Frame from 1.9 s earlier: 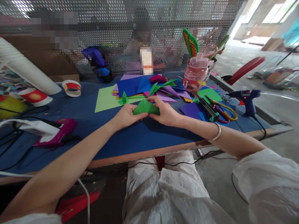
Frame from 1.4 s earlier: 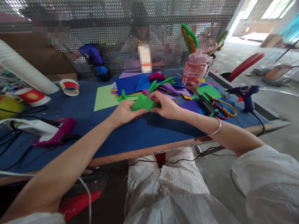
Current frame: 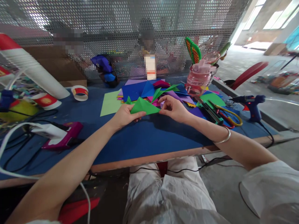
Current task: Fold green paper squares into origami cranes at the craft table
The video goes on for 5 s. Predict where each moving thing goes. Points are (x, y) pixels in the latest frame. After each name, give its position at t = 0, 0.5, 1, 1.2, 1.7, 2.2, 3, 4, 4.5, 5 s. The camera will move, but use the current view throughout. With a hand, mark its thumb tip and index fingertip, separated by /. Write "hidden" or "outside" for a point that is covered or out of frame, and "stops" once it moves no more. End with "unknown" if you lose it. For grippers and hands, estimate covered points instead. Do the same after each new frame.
folded green origami paper: (144, 107) (145, 106) (145, 107) (144, 107) (151, 114) (152, 114) (153, 113) (155, 108) (157, 106) (149, 103)
left hand: (149, 114)/(141, 117) (149, 115)/(141, 118) (149, 114)/(141, 118) (149, 114)/(141, 117) (157, 126)/(150, 128) (156, 126)/(149, 128) (155, 124)/(146, 126) (150, 118)/(140, 122) (148, 115)/(138, 119) (142, 106)/(140, 103)
right hand: (158, 113)/(158, 103) (159, 112)/(162, 106) (160, 112)/(160, 106) (160, 110)/(159, 106) (149, 119)/(155, 124) (152, 119)/(155, 123) (153, 116)/(161, 121) (155, 111)/(164, 116) (156, 109)/(165, 114) (158, 105)/(161, 110)

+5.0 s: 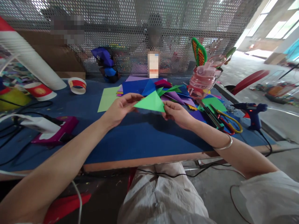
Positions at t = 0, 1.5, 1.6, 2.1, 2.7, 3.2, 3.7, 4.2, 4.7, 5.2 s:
folded green origami paper: (151, 103) (154, 115) (154, 115) (154, 114) (153, 112) (147, 108) (147, 107) (146, 108) (151, 117) (153, 113)
left hand: (143, 106)/(142, 102) (157, 119)/(152, 121) (156, 120)/(151, 121) (157, 124)/(147, 129) (156, 124)/(145, 126) (150, 118)/(140, 121) (148, 117)/(140, 121) (149, 118)/(139, 122) (152, 128)/(147, 129) (150, 124)/(147, 125)
right hand: (161, 106)/(162, 111) (152, 127)/(151, 114) (153, 125)/(152, 113) (156, 124)/(152, 108) (157, 122)/(154, 107) (160, 118)/(159, 105) (163, 117)/(159, 104) (161, 108)/(159, 106) (154, 127)/(156, 127) (153, 123)/(157, 124)

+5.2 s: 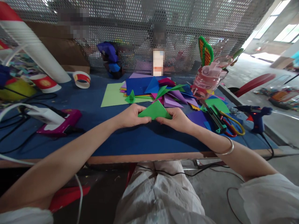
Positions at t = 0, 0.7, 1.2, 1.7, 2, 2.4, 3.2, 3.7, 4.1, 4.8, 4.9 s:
folded green origami paper: (156, 111) (158, 107) (157, 107) (158, 106) (158, 107) (154, 116) (153, 113) (154, 112) (151, 119) (149, 113) (149, 114)
left hand: (152, 121)/(149, 122) (145, 116)/(137, 118) (143, 116)/(134, 118) (140, 112)/(130, 114) (144, 103)/(142, 105) (154, 115)/(155, 117) (153, 118)/(154, 108) (150, 114)/(151, 107) (152, 113)/(151, 108) (150, 110)/(149, 104) (150, 111)/(150, 105)
right hand: (156, 120)/(160, 122) (158, 115)/(163, 118) (158, 116)/(161, 118) (161, 113)/(165, 116) (161, 114)/(164, 117) (158, 120)/(163, 121) (166, 116)/(162, 120) (165, 114)/(164, 121) (162, 119)/(162, 125) (163, 119)/(159, 122) (163, 118)/(160, 121)

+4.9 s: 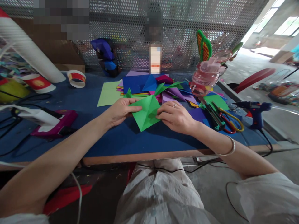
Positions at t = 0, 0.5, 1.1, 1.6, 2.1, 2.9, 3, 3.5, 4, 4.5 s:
folded green origami paper: (146, 113) (149, 114) (151, 123) (152, 123) (153, 129) (155, 130) (155, 129) (152, 124) (156, 102) (155, 109)
left hand: (147, 110)/(147, 103) (148, 113)/(148, 105) (145, 124)/(155, 109) (145, 136)/(152, 134) (145, 130)/(147, 125) (148, 145)/(157, 137) (147, 146)/(156, 138) (151, 127)/(152, 113) (158, 100)/(156, 101) (158, 109)/(155, 104)
right hand: (161, 116)/(158, 120) (161, 118)/(158, 117) (160, 125)/(161, 127) (159, 132)/(160, 133) (161, 130)/(162, 130) (160, 129)/(162, 125) (160, 130)/(161, 123) (159, 127)/(161, 124) (160, 97)/(161, 100) (159, 104)/(161, 106)

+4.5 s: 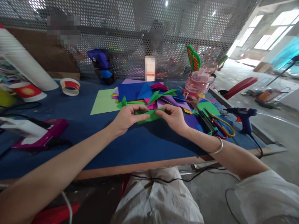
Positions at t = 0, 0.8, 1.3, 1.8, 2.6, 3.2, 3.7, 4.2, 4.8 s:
folded green origami paper: (149, 116) (152, 115) (152, 115) (152, 115) (152, 115) (152, 133) (151, 135) (154, 132) (152, 132)
left hand: (153, 117)/(149, 112) (151, 113)/(145, 113) (151, 113)/(145, 113) (152, 114)/(145, 112) (151, 114)/(146, 114) (148, 131)/(144, 131) (146, 133)/(141, 134) (139, 140)/(157, 144) (137, 143)/(156, 144)
right hand: (154, 111)/(156, 113) (156, 110)/(158, 113) (156, 110)/(158, 113) (156, 111)/(158, 113) (157, 111)/(159, 113) (154, 125)/(158, 126) (156, 128)/(156, 128) (156, 128)/(156, 128) (156, 128)/(153, 124)

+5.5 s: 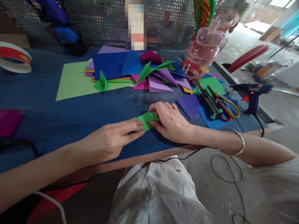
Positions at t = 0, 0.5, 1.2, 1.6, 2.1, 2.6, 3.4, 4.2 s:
folded green origami paper: (146, 121) (149, 120) (141, 124) (139, 126) (140, 125) (141, 124) (145, 122) (143, 124)
left hand: (126, 138)/(149, 134) (124, 136)/(150, 134) (124, 141)/(148, 135) (116, 147)/(140, 140) (114, 145)/(141, 140) (114, 146)/(141, 139) (113, 145)/(142, 139) (130, 129)/(150, 130)
right hand: (152, 119)/(150, 114) (162, 114)/(157, 112) (146, 120)/(140, 116) (146, 119)/(140, 116) (145, 129)/(141, 117) (154, 125)/(147, 114) (160, 108)/(152, 106) (153, 120)/(148, 125)

